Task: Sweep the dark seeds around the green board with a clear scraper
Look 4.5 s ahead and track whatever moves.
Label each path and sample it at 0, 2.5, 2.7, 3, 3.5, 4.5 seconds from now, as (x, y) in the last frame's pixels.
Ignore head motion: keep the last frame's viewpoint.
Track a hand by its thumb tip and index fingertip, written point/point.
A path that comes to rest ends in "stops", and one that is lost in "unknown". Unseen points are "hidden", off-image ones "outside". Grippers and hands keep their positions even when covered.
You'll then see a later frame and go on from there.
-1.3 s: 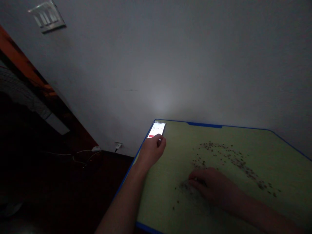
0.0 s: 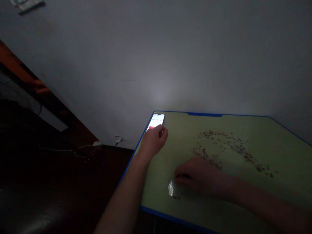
clear plastic scraper: (177, 189) (303, 195) (270, 169) (254, 131) (230, 138) (214, 153)
pile of dark seeds: (226, 148) (223, 146) (223, 146) (223, 146) (219, 146) (216, 147)
right hand: (177, 180)/(178, 184) (309, 188)/(295, 195) (270, 159)/(269, 167) (256, 128)/(252, 130) (228, 132)/(224, 132) (214, 145)/(213, 147)

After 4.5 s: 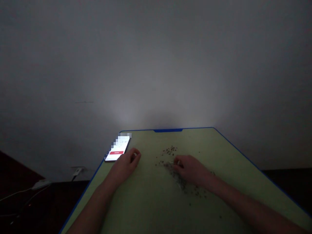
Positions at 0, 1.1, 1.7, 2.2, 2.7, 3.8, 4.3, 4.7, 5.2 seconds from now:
clear plastic scraper: (175, 174) (196, 171) (187, 135) (211, 158) (231, 163) (175, 196) (174, 203) (186, 206) (169, 210)
pile of dark seeds: (174, 169) (186, 168) (185, 169) (185, 169) (185, 169) (173, 171) (175, 171) (177, 175) (173, 174)
right hand: (175, 166)/(175, 167) (197, 169)/(192, 161) (188, 133)/(186, 135) (218, 155)/(209, 157) (236, 163)/(227, 159) (174, 189)/(171, 183) (172, 197)/(167, 190) (183, 199)/(178, 192) (168, 202)/(162, 194)

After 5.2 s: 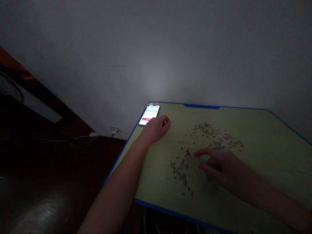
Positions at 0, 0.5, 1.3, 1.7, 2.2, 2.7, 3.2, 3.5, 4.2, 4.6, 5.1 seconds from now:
clear plastic scraper: (200, 172) (185, 172) (194, 169) (190, 178) (185, 174) (180, 166) (182, 169) (180, 170) (180, 163) (177, 167) (171, 181)
pile of dark seeds: (207, 144) (211, 144) (211, 143) (213, 144) (213, 142) (214, 140) (213, 140) (213, 140) (214, 139) (213, 140) (212, 143)
right hand: (199, 166)/(192, 158) (188, 165)/(180, 159) (199, 166)/(190, 160) (193, 173)/(184, 168) (189, 170)/(179, 165) (184, 160)/(175, 157) (187, 164)/(176, 161) (184, 165)/(175, 163) (183, 156)/(174, 153) (180, 163)/(171, 162) (174, 173)/(165, 173)

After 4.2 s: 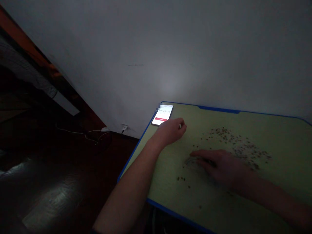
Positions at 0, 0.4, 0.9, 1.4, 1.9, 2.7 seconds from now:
clear plastic scraper: (196, 167) (193, 172) (187, 185) (184, 204) (179, 191) (193, 181)
right hand: (200, 160)/(189, 156) (196, 168)/(186, 165) (190, 178)/(180, 175) (190, 197)/(177, 195) (183, 185)/(171, 182) (194, 180)/(184, 174)

